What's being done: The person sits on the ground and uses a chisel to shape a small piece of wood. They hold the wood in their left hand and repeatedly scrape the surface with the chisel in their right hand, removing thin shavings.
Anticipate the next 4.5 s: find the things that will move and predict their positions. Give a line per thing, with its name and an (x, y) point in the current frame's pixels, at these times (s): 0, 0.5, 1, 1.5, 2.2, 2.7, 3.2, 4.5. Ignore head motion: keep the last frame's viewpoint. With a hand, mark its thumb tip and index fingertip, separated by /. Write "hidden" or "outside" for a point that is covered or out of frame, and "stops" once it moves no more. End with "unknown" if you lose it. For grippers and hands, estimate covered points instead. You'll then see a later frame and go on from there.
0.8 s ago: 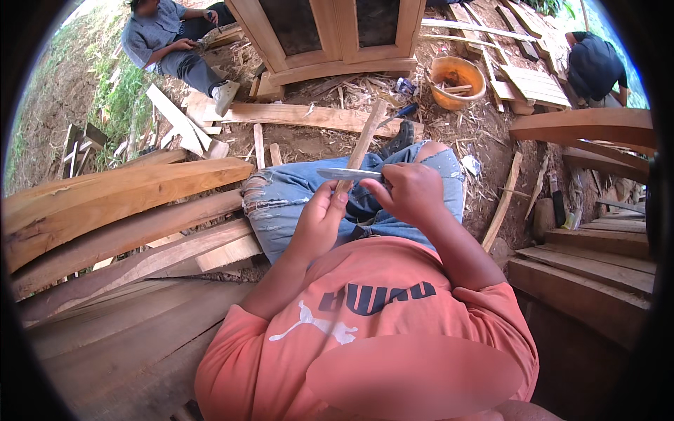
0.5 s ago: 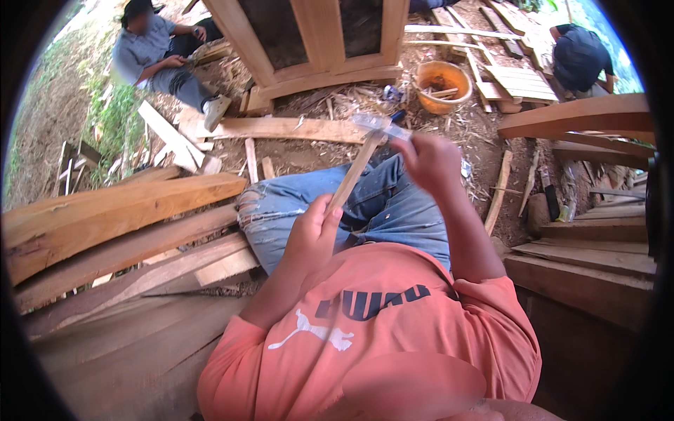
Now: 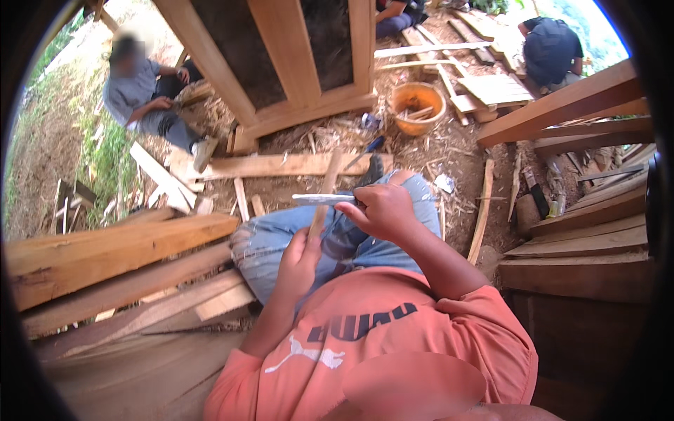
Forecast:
thin wooden stick: (324, 198) (331, 201) (336, 210) (329, 209) (333, 211) (333, 200) (330, 200) (318, 201)
steel-bladed knife (chisel): (332, 198) (372, 151) (400, 130) (360, 159) (396, 122) (335, 202) (335, 205) (326, 213)
left hand: (317, 234)/(325, 229) (322, 244)/(326, 239) (322, 247)/(326, 242) (318, 247)/(321, 241) (318, 250)/(325, 245) (320, 243)/(327, 238) (320, 241)/(321, 234) (310, 240)/(309, 235)
right hand: (343, 205)/(368, 206) (377, 164)/(392, 178) (400, 146)/(412, 162) (369, 168)/(389, 179) (398, 133)/(407, 152) (350, 203)/(373, 205) (340, 212)/(369, 211) (331, 221)/(361, 220)

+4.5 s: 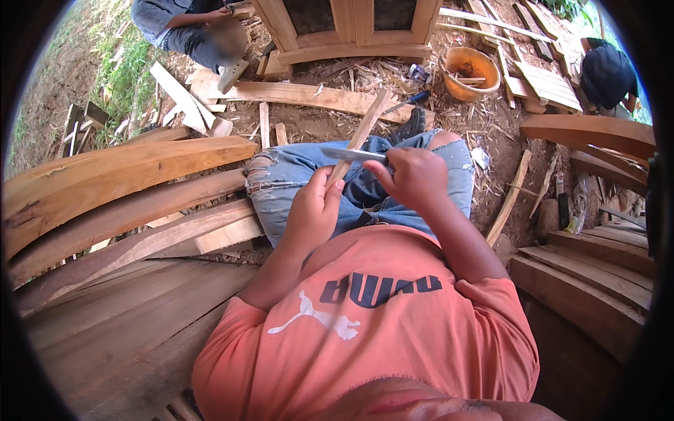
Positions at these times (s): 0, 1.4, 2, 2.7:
thin wooden stick: (357, 140) (358, 136) (354, 151) (366, 160)
steel-bladed knife (chisel): (363, 156) (366, 143) (392, 109) (458, 47)
left hand: (340, 182)/(338, 176) (337, 184)/(350, 181) (337, 187)/(349, 182) (340, 199)/(347, 193)
right hand: (368, 166)/(400, 172) (373, 152)/(407, 160) (402, 117)/(425, 132) (460, 63)/(467, 78)

